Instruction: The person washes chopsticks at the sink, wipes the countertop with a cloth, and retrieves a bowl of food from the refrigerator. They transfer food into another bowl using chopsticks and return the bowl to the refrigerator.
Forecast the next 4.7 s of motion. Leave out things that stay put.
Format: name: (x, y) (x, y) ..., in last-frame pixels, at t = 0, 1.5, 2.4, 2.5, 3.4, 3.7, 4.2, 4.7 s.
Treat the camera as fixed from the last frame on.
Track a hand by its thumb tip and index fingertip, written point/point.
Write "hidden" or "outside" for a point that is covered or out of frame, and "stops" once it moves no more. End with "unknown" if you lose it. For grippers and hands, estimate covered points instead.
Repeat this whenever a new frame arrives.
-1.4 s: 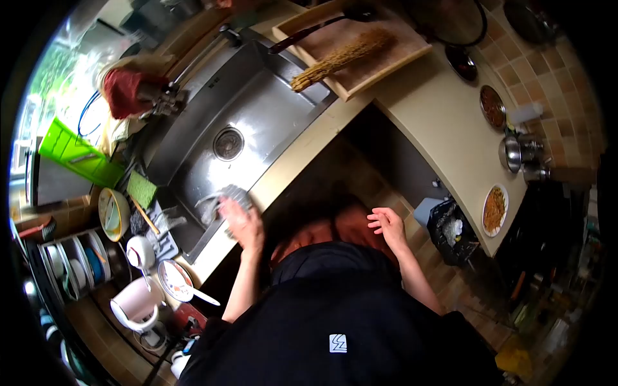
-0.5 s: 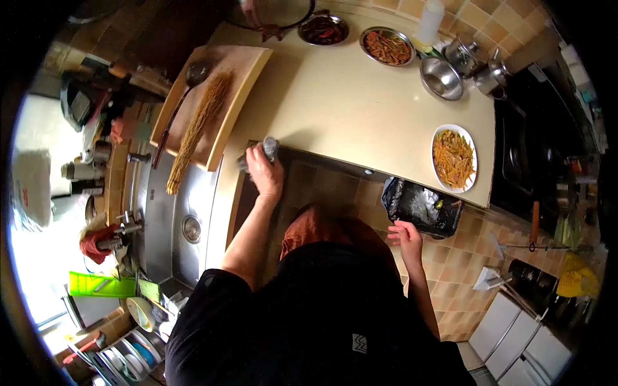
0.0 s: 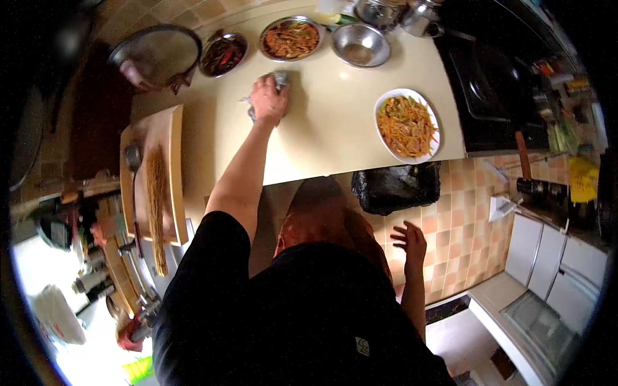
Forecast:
gray striped cloth: (270, 92) (292, 198) (294, 173) (329, 149) (428, 167) (404, 121) (459, 192) hidden
white dish of stir-fried food: (407, 125) (398, 183) (263, 97) (263, 97) (263, 97) (263, 97) hidden hidden
left hand: (285, 88)/(271, 79) (296, 185)/(302, 176) (312, 190)/(312, 159) (345, 169)/(348, 136) (420, 158)/(414, 147) (394, 121)/(393, 103) (459, 215)/(470, 202) (501, 294)/(498, 290)
right hand: (411, 225)/(405, 220) (412, 220)/(418, 207) (374, 180)/(366, 174) (404, 212)/(396, 205) (417, 195)/(408, 184) (404, 210)/(401, 201) (404, 281)/(403, 282) (471, 321)/(471, 313)

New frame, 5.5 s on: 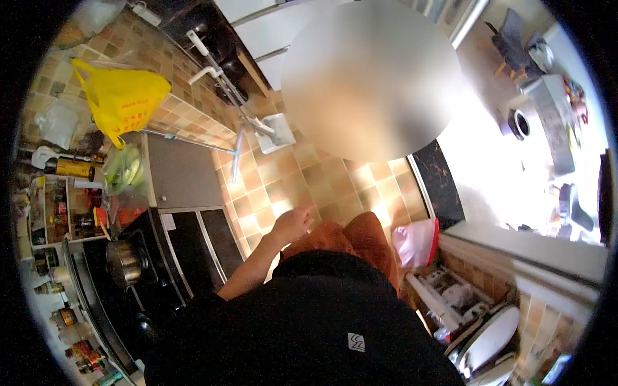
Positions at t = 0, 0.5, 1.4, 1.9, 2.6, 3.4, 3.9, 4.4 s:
right refrigerator door: hidden hidden (461, 25) (461, 25) (522, 50) hidden (549, 62) (549, 62)
left refrigerator door: (437, 126) (437, 126) (437, 126) (437, 126) outside hidden (144, 2) hidden
left hand: (312, 221)/(312, 207) (304, 166)/(297, 155) (327, 201)/(315, 189) (359, 194)/(349, 188) (446, 33)/(439, 29) (496, 19)/(493, 26) (271, 212)/(256, 180) (130, 207)/(138, 180)
right hand: (395, 279)/(396, 280) (424, 199)/(424, 205) (423, 187)/(425, 186) (434, 70)/(433, 63) (523, 116)/(515, 110) (582, 130)/(578, 129) unknown

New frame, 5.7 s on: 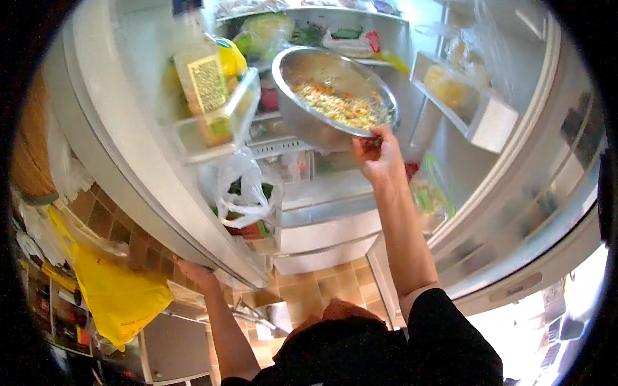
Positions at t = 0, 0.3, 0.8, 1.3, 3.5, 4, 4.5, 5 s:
large steel bowl of shredded vegetables: (335, 98) (364, 161) (362, 178) (380, 187) (408, 202) (369, 227) (315, 257) (252, 286)
right refrigerator door: (488, 125) (488, 125) (488, 125) (488, 125) (354, 85) hidden hidden hidden
left refrigerator door: (154, 145) (245, 148) (308, 116) (308, 113) (309, 79) hidden hidden hidden
left hand: (176, 255)/(178, 245) (255, 216)/(252, 212) (305, 147)/(301, 152) (311, 122)/(303, 124) (357, 118)/(356, 116) unknown
right hand: (374, 123)/(374, 129) (389, 185)/(385, 185) (389, 174)/(385, 175) (398, 184)/(399, 184) (401, 187)/(403, 190) unknown

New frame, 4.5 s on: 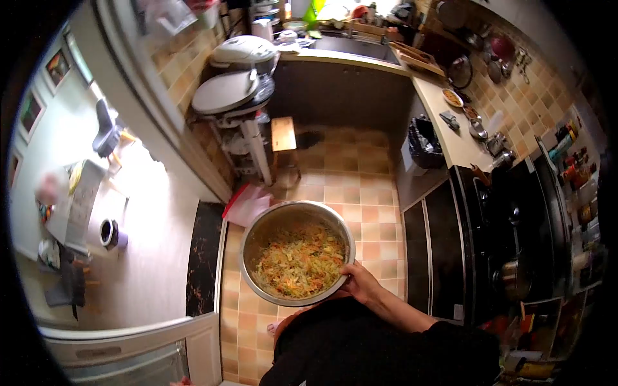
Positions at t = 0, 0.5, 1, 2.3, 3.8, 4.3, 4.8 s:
gray striped cloth: (450, 122) (450, 122) (450, 122) (450, 122) (450, 120) (437, 97) (452, 108)
large steel bowl of shredded vegetables: (311, 204) (384, 193) (430, 141) (467, 134) stops

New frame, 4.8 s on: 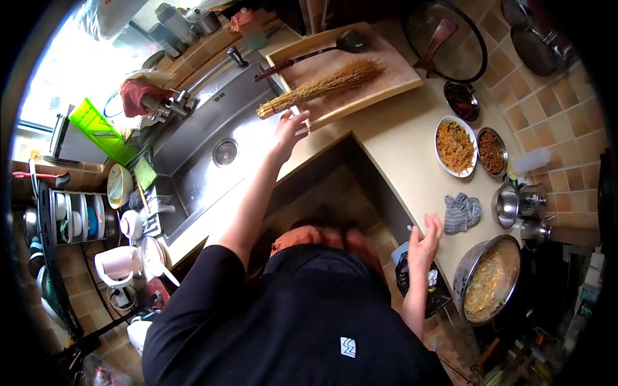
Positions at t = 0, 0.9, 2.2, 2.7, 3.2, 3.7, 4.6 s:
wooden tray: (343, 75) (270, 145) (324, 99) (317, 113) (347, 101) stops
empty wide steel basin: hidden (345, 73) (433, 213) (454, 203) (446, 214) stops
straw pot brush: (323, 86) (243, 174) (310, 111) (297, 115) (330, 114) stops
metal spatula with dark handle: (314, 54) (233, 122) (304, 76) (279, 86) (324, 80) stops
left hand: (305, 114)/(294, 114) (212, 210)/(210, 203) (285, 137)/(286, 133) (303, 125)/(300, 129) (290, 123)/(290, 122) (306, 119)/(307, 108) (223, 261)/(218, 250)
right hand: (418, 229)/(428, 216) (386, 164)/(395, 154) (425, 250)/(427, 248) (446, 234)/(443, 236) (453, 240)/(441, 237) (403, 242)/(407, 238) (335, 255)/(333, 247)

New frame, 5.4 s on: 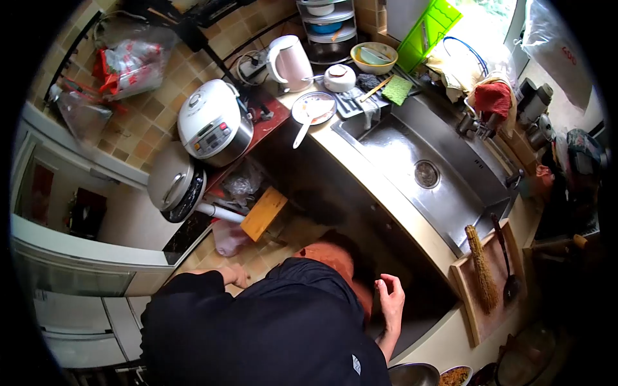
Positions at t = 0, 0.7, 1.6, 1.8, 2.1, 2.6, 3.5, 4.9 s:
red cloth: (492, 98) (492, 98) (492, 98) (498, 105) (513, 127) (418, 149) (375, 143) (430, 172)
left hand: (248, 286)/(250, 276) (295, 180)/(297, 159) (321, 106)/(327, 91) (366, 83)/(373, 64) (458, 76)/(471, 68) (412, 139)/(415, 136) (354, 108)/(371, 109) (408, 123)/(411, 129)
right hand: (381, 281)/(383, 277) (381, 238)/(379, 239) (486, 80)/(492, 75) (498, 78)/(499, 74) (537, 100)/(536, 98) (432, 116)/(423, 112) (349, 132)/(353, 118) (462, 153)/(452, 147)

